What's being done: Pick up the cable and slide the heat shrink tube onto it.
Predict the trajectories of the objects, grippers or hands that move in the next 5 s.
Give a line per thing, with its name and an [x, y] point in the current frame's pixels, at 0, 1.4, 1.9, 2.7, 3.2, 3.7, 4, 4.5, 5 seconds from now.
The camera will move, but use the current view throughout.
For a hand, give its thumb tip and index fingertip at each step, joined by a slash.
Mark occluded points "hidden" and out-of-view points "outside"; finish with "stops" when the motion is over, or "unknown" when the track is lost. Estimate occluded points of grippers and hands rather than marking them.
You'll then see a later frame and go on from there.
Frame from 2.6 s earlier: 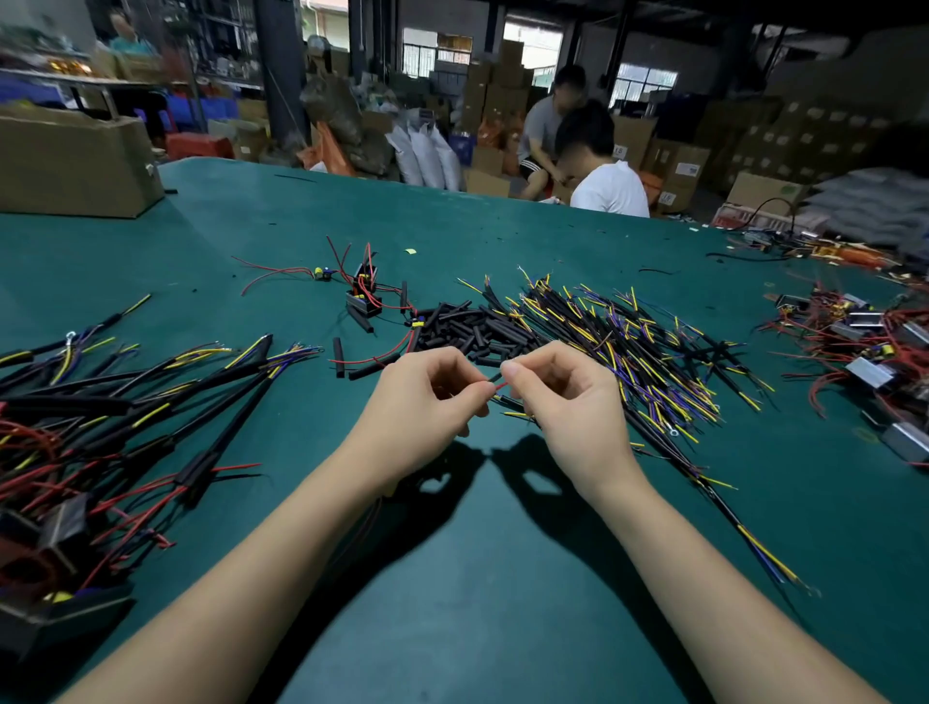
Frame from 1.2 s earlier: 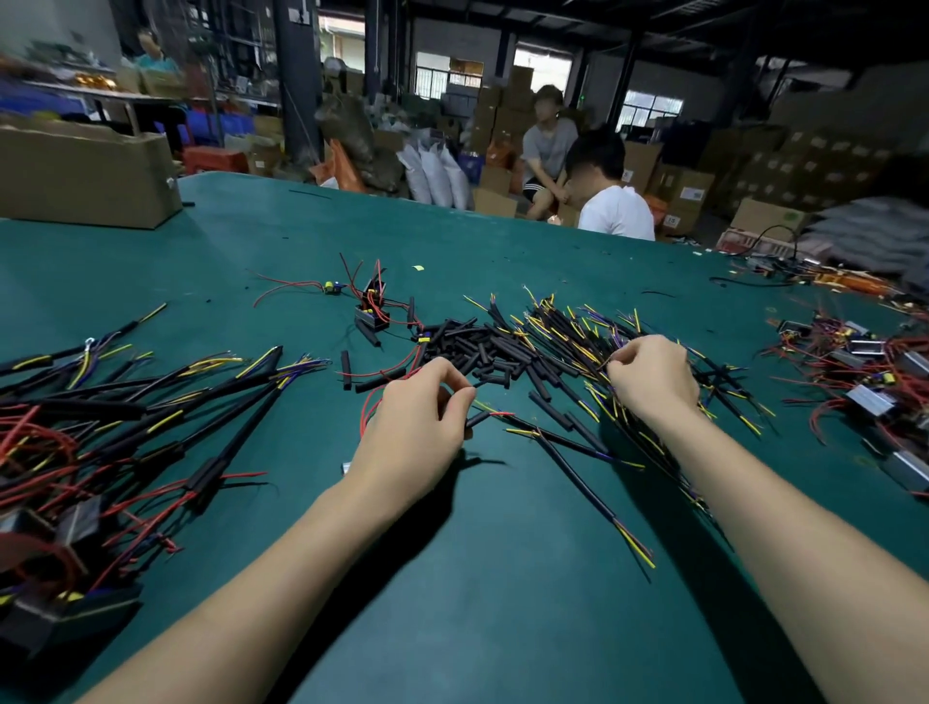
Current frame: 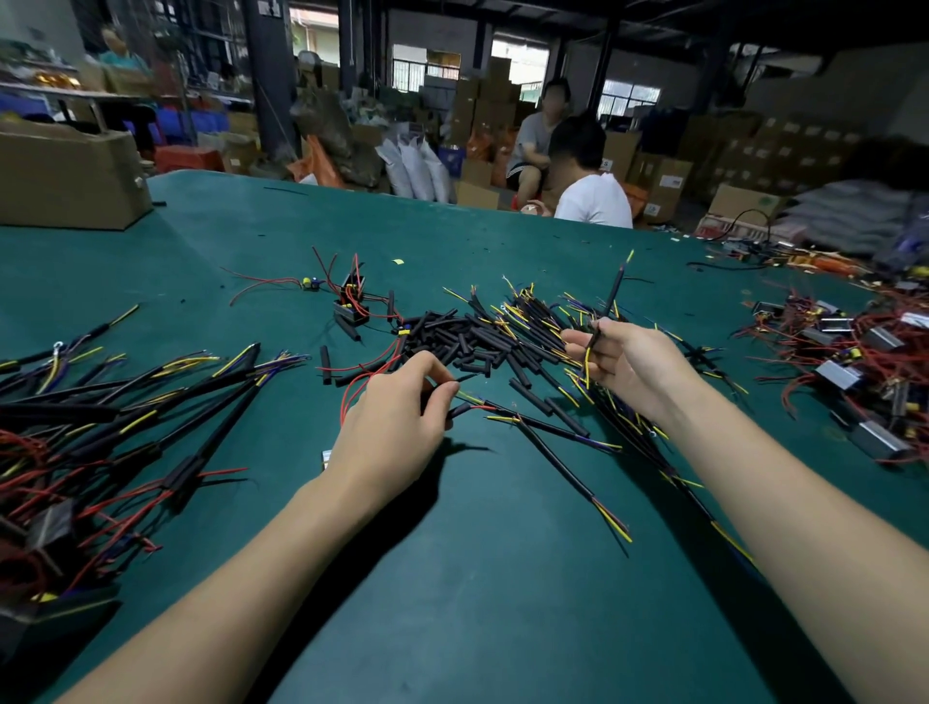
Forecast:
small module with red wires and black sleeved leads: [360, 414] [360, 412] [359, 411] [370, 416] [380, 463] [388, 461] [390, 461] [406, 470] [403, 477]
black cable with yellow and purple wires and ring terminal: hidden hidden [629, 367] [556, 318] [516, 410] [512, 385] [509, 405] [527, 401] [529, 406]
black cable with yellow wire tips: [605, 309] [648, 357] hidden hidden hidden hidden hidden hidden hidden
left hand: [453, 381]/[449, 391] [455, 384]/[453, 392] [458, 383]/[456, 391] [434, 361]/[438, 372] [435, 342]/[437, 351] [437, 341]/[440, 346] [432, 338]/[435, 344] [457, 359]/[459, 359] [469, 370]/[468, 373]
right hand: [600, 323]/[591, 325] [636, 360]/[626, 351] [623, 359]/[619, 363] [578, 344]/[572, 354] [533, 427]/[531, 424] [482, 376]/[479, 377] [492, 397]/[485, 400] [477, 379]/[479, 382] [485, 375]/[484, 374]

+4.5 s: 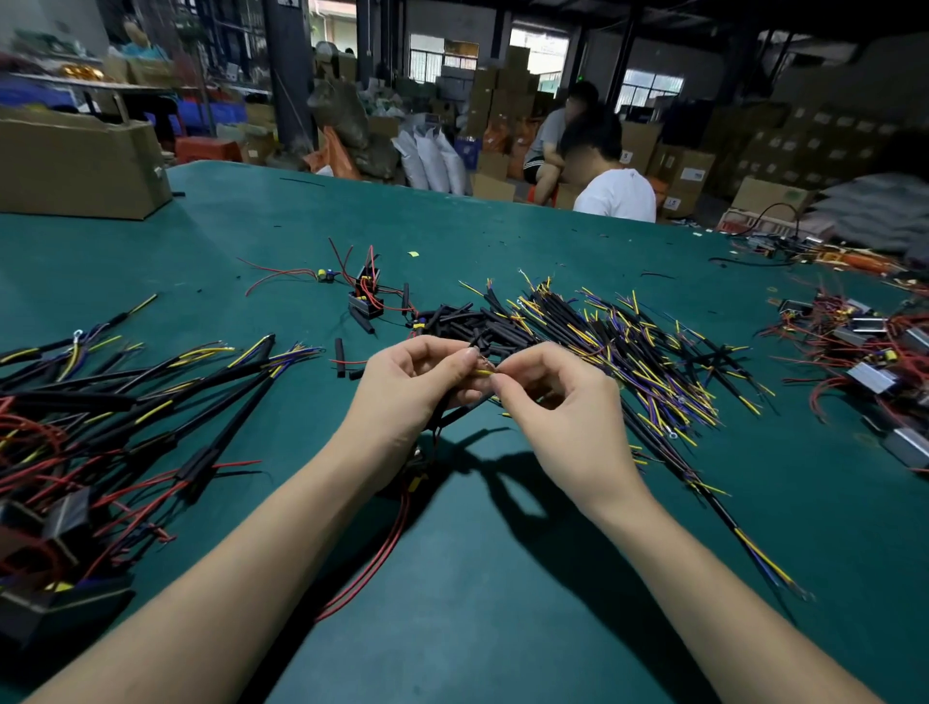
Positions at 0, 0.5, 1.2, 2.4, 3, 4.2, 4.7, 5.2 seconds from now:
small module with red wires and black sleeved leads: [418, 467] [414, 474] [422, 473] [429, 482] [425, 483] [396, 473] [354, 439] [336, 433]
black cable with yellow and purple wires and ring terminal: [544, 399] [546, 405] [559, 406] [564, 393] [556, 416] [566, 432] [551, 423] [548, 416]
left hand: [472, 354]/[474, 355] [484, 365]/[483, 369] [485, 362]/[484, 363] [487, 352]/[499, 333] [494, 363]/[509, 358] [498, 386]/[496, 383] [493, 384]/[485, 399] [489, 405]/[488, 399]
right hand: [493, 376]/[494, 378] [500, 371]/[499, 371] [495, 388]/[489, 391] [520, 373]/[515, 382] [516, 360]/[511, 355] [507, 385]/[511, 400] [506, 406]/[507, 412] [495, 407]/[496, 414]

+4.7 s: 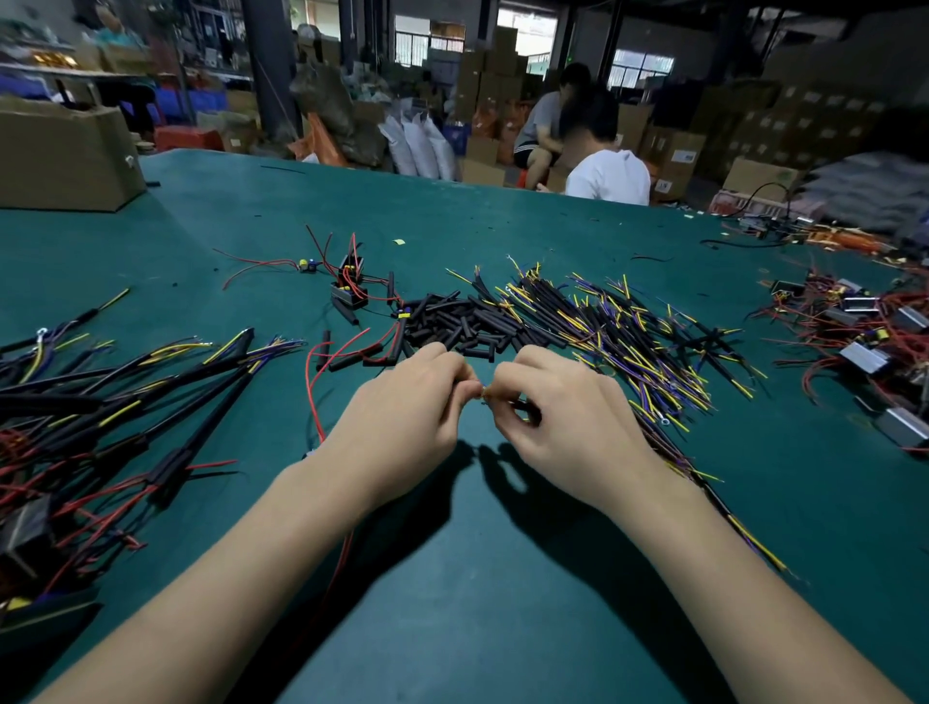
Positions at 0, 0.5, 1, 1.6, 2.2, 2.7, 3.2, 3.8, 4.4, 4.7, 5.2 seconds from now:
small module with red wires and black sleeved leads: [337, 435] [318, 431] [330, 426] [324, 442] [312, 444] [317, 445] [314, 441] [311, 447] [309, 457] [301, 464] [305, 464]
left hand: [479, 376]/[472, 391] [476, 397]/[475, 391] [478, 385]/[473, 385] [486, 402]/[478, 391] [476, 406]/[466, 408] [480, 396]/[476, 400] [471, 396]/[473, 396] [479, 391]/[478, 404] [478, 407]/[466, 424] [476, 395]/[469, 414] [481, 395]/[481, 397]

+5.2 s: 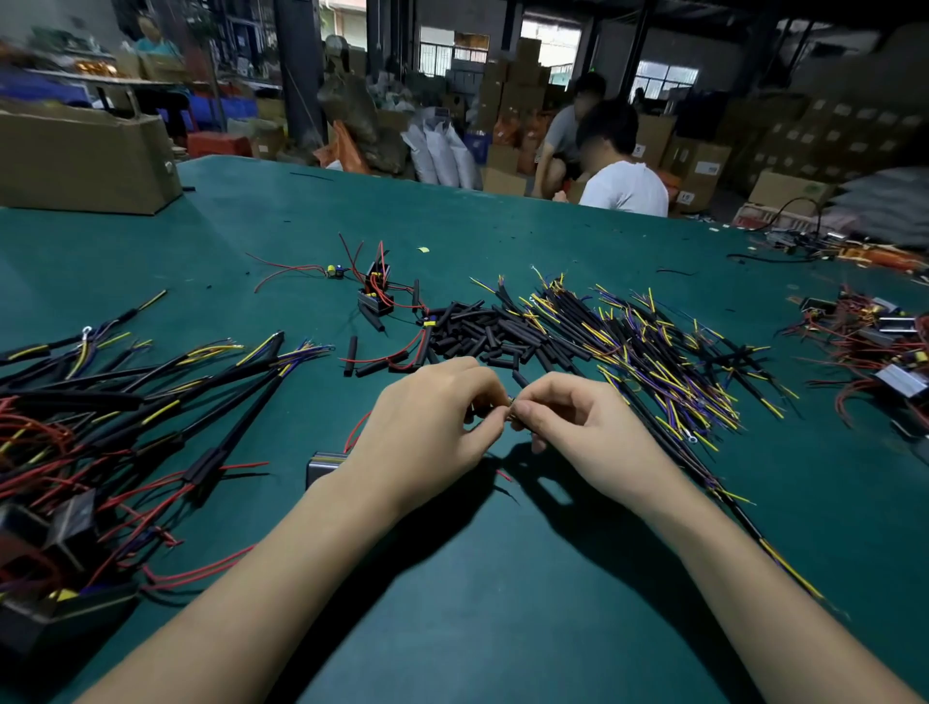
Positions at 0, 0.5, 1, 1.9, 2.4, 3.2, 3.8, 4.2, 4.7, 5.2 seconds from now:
small module with red wires and black sleeved leads: [334, 467] [334, 465] [372, 490] [362, 484] [358, 486] [355, 495] [362, 502] [359, 496] [336, 502] [348, 497]
black cable with yellow and purple wires and ring terminal: [569, 433] [570, 429] [577, 427] [561, 422] [572, 435] [560, 426] [569, 420] [567, 436] [581, 460] [578, 451]
left hand: [510, 405]/[509, 407] [513, 399]/[508, 405] [505, 403]/[497, 410] [499, 407]/[498, 402] [499, 405]/[503, 412] [489, 412]/[479, 417] [502, 403]/[501, 397] [510, 399]/[504, 397] [464, 422]/[492, 437] [498, 411]/[507, 407]
right hand: [513, 409]/[511, 417] [513, 409]/[517, 414] [521, 384]/[522, 400] [510, 406]/[512, 407] [518, 402]/[523, 413] [517, 398]/[518, 405] [518, 400]/[517, 371] [518, 386]/[500, 413] [502, 431]/[505, 434] [509, 422]/[509, 424]

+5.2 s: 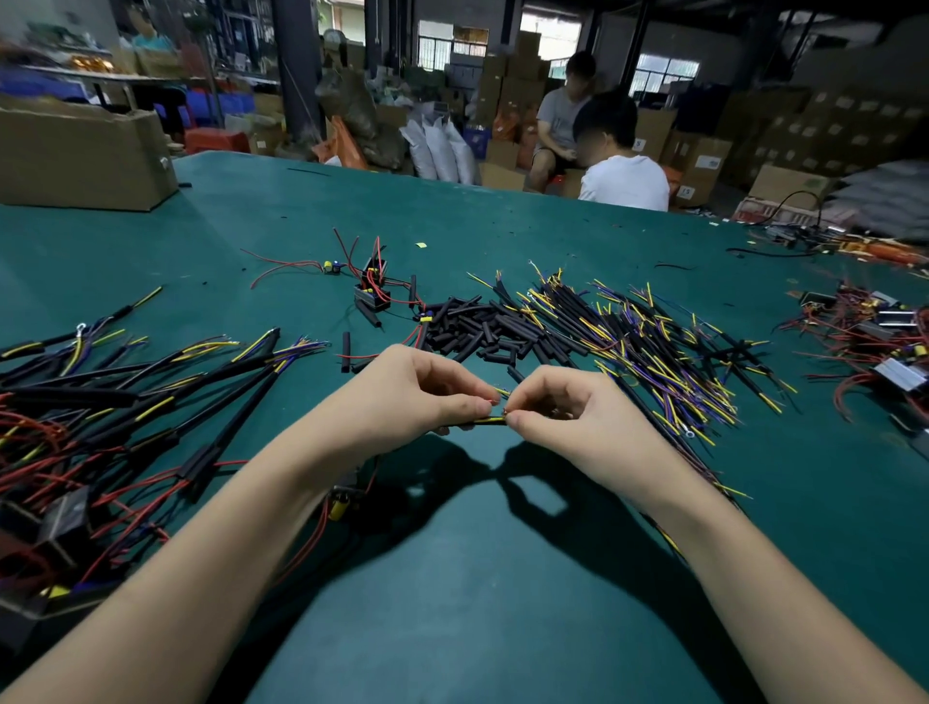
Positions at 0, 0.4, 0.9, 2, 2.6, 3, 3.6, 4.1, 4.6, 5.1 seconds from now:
small module with red wires and black sleeved leads: [343, 494] [342, 507] [355, 501] [335, 516] [326, 523] [330, 523] [345, 498] [352, 503] [353, 505] [352, 512]
black cable with yellow and purple wires and ring terminal: [573, 447] [567, 436] [563, 423] [559, 423] [554, 429] [552, 426] [558, 423] [560, 409] [561, 414] [562, 426]
left hand: [493, 407]/[502, 403] [499, 420]/[501, 421] [506, 405]/[493, 423] [501, 405]/[479, 431] [504, 431]/[486, 449] [491, 409]/[484, 424] [477, 398]/[479, 386] [496, 399]/[499, 392] [501, 382]/[502, 390] [500, 393]/[502, 405]
right hand: [505, 418]/[504, 420] [500, 412]/[500, 422] [502, 415]/[500, 422] [498, 424]/[496, 422] [499, 430]/[505, 436] [505, 427]/[509, 433] [496, 415]/[498, 425] [503, 396]/[502, 400] [505, 401]/[503, 405] [519, 400]/[519, 412]

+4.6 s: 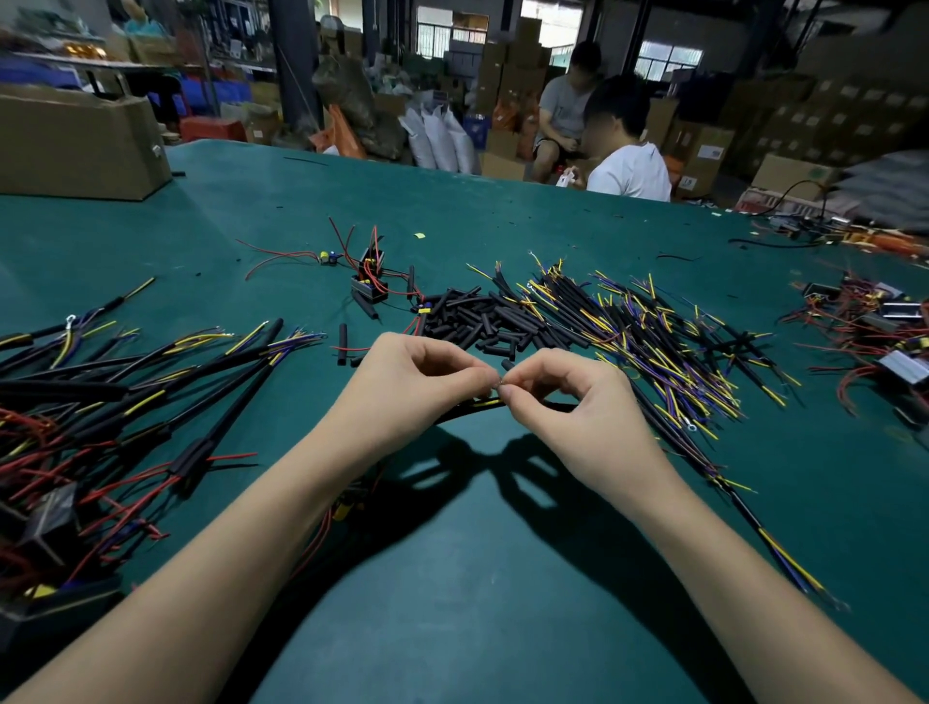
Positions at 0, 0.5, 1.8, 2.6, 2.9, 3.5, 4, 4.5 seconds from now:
small module with red wires and black sleeved leads: [348, 499] [347, 507] [349, 489] [348, 487] [345, 491] [346, 499] [331, 514] [333, 514]
black cable with yellow and purple wires and ring terminal: [560, 406] [562, 419] [561, 422] [560, 421] [562, 423] [561, 427] stops
left hand: [499, 374]/[500, 382] [498, 385]/[500, 397] [500, 416]/[497, 417] [502, 425]/[493, 404] [507, 424]/[497, 409] [493, 416]/[486, 432] [497, 399]/[485, 410] [494, 409]/[491, 421]
right hand: [504, 393]/[502, 398] [518, 392]/[518, 405] [508, 425]/[509, 432] [502, 422]/[508, 431] [503, 420]/[510, 434] [501, 430]/[504, 441] [504, 413]/[509, 427] [512, 420]/[508, 426]

